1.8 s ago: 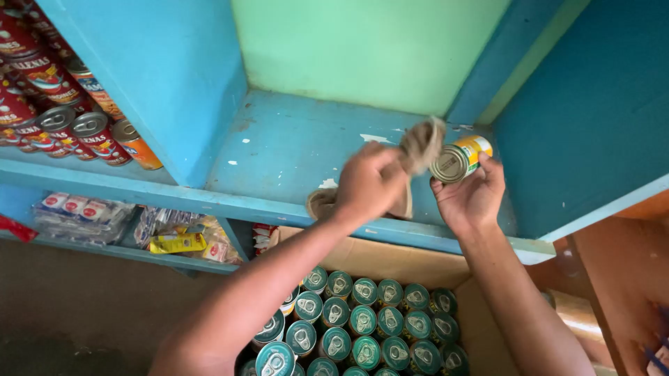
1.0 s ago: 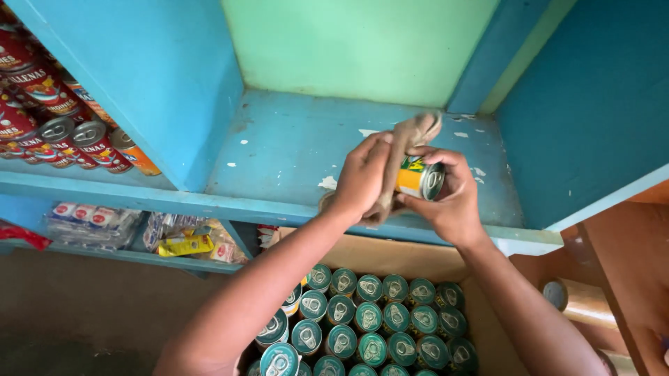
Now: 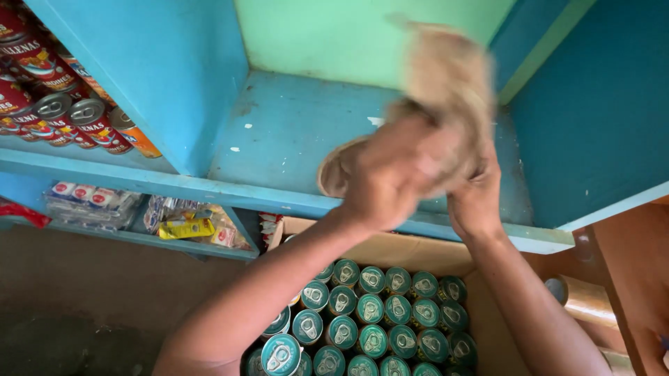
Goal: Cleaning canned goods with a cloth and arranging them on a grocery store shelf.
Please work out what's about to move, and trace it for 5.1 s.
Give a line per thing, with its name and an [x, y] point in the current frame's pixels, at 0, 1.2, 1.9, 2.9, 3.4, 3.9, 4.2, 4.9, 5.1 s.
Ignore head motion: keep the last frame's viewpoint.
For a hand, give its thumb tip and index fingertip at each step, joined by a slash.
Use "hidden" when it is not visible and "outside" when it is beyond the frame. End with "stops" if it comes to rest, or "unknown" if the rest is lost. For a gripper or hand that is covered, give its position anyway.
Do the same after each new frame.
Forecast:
brown cleaning cloth: [447, 99] [420, 145] [396, 145] [450, 143] [441, 142] [439, 139] [437, 139] [377, 132] [365, 132]
green and yellow Mega sardine can: hidden [450, 156] [441, 181] hidden hidden hidden hidden [446, 165] [457, 160]
left hand: [440, 162]/[449, 152] [418, 164]/[418, 129] [377, 118]/[391, 115] [449, 170]/[449, 167] [446, 177]/[445, 178] [442, 170]/[433, 171] [450, 181]/[440, 183] [379, 121]/[375, 115] [370, 117]/[366, 113]
right hand: [433, 168]/[459, 132] [444, 153]/[435, 148] [401, 189]/[437, 158] [430, 164]/[444, 151] [435, 164]/[444, 151] [424, 173]/[440, 156] [426, 172]/[441, 154] [423, 184]/[441, 140] [429, 174]/[457, 131]

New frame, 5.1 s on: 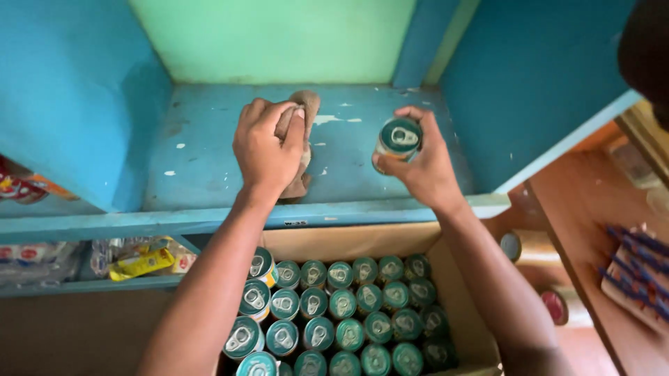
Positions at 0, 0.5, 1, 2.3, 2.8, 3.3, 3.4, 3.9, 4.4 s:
brown cleaning cloth: [300, 131] [331, 121] [328, 128] [361, 139] [365, 127] [365, 126] [358, 118] [335, 165] [329, 153]
green and yellow Mega sardine can: [397, 144] [370, 153] [364, 159] [372, 163] [371, 155] [373, 155] [364, 154] [367, 150] [438, 76]
left hand: [302, 114]/[297, 111] [333, 120]/[330, 115] [330, 127]/[326, 122] [355, 150]/[355, 147] [347, 140]/[351, 130] [353, 140]/[349, 132] [335, 132]/[342, 129] [337, 134]/[338, 148] [317, 134]/[317, 129]
right hand: [374, 163]/[393, 115] [354, 179]/[364, 128] [354, 181]/[358, 131] [352, 184]/[363, 147] [354, 179]/[365, 128] [351, 183]/[361, 133] [345, 190]/[356, 130] [355, 173]/[372, 123] [426, 87]/[441, 56]

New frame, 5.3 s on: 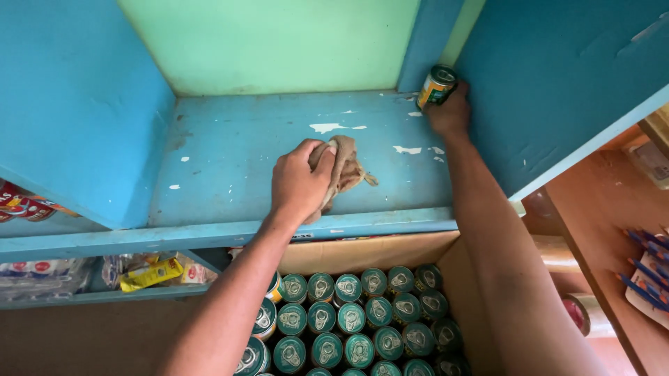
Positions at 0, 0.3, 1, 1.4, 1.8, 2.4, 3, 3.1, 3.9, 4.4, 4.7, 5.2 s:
brown cleaning cloth: [341, 167] [341, 167] [342, 167] [341, 167] [342, 166] [341, 168] [342, 168] [342, 169] [347, 170] [351, 156] [326, 149] [336, 153]
green and yellow Mega sardine can: [274, 286] [274, 286] [274, 286] [274, 286] [274, 286] [274, 286] [274, 286] [274, 286] [274, 286] [274, 286] [274, 286] [290, 284]
left hand: [332, 152]/[330, 151] [333, 151]/[329, 151] [331, 155]/[326, 150] [329, 155]/[327, 152] [329, 155]/[325, 151] [331, 158]/[327, 155] [330, 162]/[326, 154] [331, 163]/[327, 155] [338, 166]/[333, 159] [340, 170]/[343, 151] [319, 141]/[313, 126] [336, 153]/[330, 138]
right hand: [425, 105]/[452, 85] [425, 106]/[449, 87] [418, 112]/[453, 81] [422, 115]/[444, 86] [418, 114]/[440, 93] [425, 106]/[442, 95] [421, 108]/[445, 90] [421, 109]/[444, 89] [425, 108]/[448, 90] [426, 108]/[438, 72] [324, 281]/[315, 281] [266, 289]/[268, 288]

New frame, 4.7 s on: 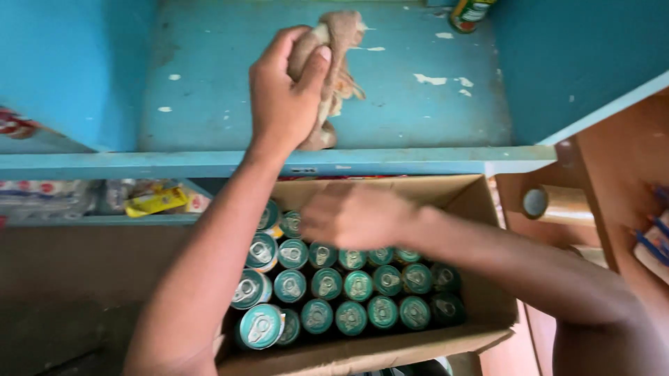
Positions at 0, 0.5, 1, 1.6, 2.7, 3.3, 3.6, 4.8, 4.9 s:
brown cleaning cloth: [330, 68] [343, 75] [336, 59] [424, 85] [352, 56] [374, 53] [357, 96] [384, 74] [384, 71]
green and yellow Mega sardine can: [269, 219] [288, 222] [309, 225] hidden [364, 111] [365, 133] [409, 97] [414, 86] [406, 92]
left hand: [322, 57]/[316, 36] [343, 75]/[337, 54] [316, 52]/[312, 26] [398, 100]/[403, 49] [307, 45]/[331, 53] [309, 42]/[332, 61] [340, 66]/[355, 58] [383, 93]/[380, 96] [385, 90]/[384, 92]
right hand: [322, 222]/[312, 221] [260, 226]/[262, 224] [331, 233]/[310, 189] [362, 121]/[390, 60] [336, 152]/[373, 73] [336, 158]/[369, 99] [367, 117]/[410, 60] [383, 99]/[406, 55] [374, 110]/[391, 71]

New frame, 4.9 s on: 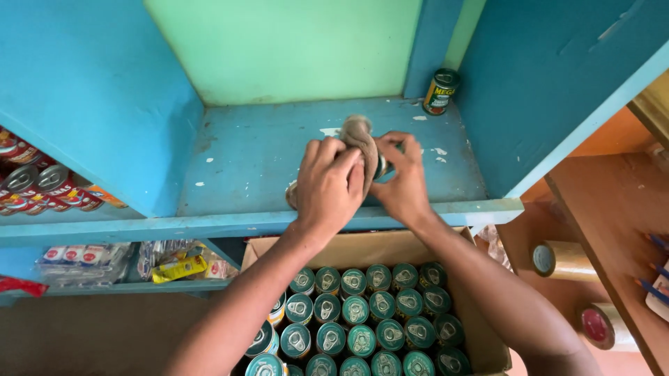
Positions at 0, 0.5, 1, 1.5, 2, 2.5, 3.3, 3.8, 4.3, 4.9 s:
brown cleaning cloth: [359, 146] [367, 142] [363, 143] [351, 170] [361, 153] [319, 147] [286, 111] [311, 139] [353, 169] [347, 172]
green and yellow Mega sardine can: [380, 160] [382, 161] [384, 162] [376, 157] [378, 156] [380, 155] [364, 166] [389, 177] [432, 165] [433, 151]
left hand: [361, 159]/[360, 160] [370, 168]/[379, 164] [359, 155]/[364, 158] [349, 164]/[350, 164] [363, 171]/[378, 162] [306, 136]/[309, 123] [273, 154]/[284, 143] [296, 129]/[297, 117] [342, 147]/[335, 122] [351, 158]/[358, 143]
right hand: [360, 175]/[368, 147] [365, 163]/[374, 145] [362, 169]/[376, 148] [369, 173]/[371, 137] [364, 164]/[370, 140] [359, 174]/[384, 130] [353, 204]/[378, 145] [420, 163]/[371, 147] [479, 139]/[408, 131] [487, 156]/[429, 113]

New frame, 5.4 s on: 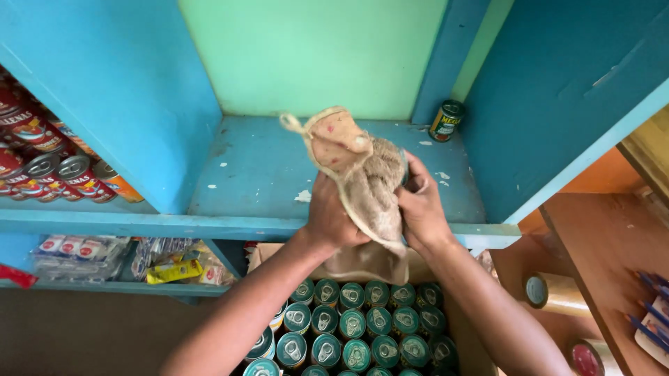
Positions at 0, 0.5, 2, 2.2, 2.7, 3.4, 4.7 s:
brown cleaning cloth: [361, 188] [336, 218] [334, 219] [326, 216] [334, 217] stops
green and yellow Mega sardine can: [402, 170] [365, 200] [378, 177] [430, 133] [448, 147] [450, 145] [453, 143]
left hand: [365, 187]/[371, 174] [353, 168]/[357, 157] [323, 161]/[325, 162] [325, 183]/[323, 194] [329, 193]/[328, 200] [330, 194]/[329, 198] [333, 198]/[332, 201]
right hand: [379, 187]/[390, 150] [355, 222]/[367, 183] [361, 202]/[392, 154] [414, 147]/[451, 109] [440, 157]/[461, 128] [435, 160]/[453, 152] [439, 158]/[460, 151]

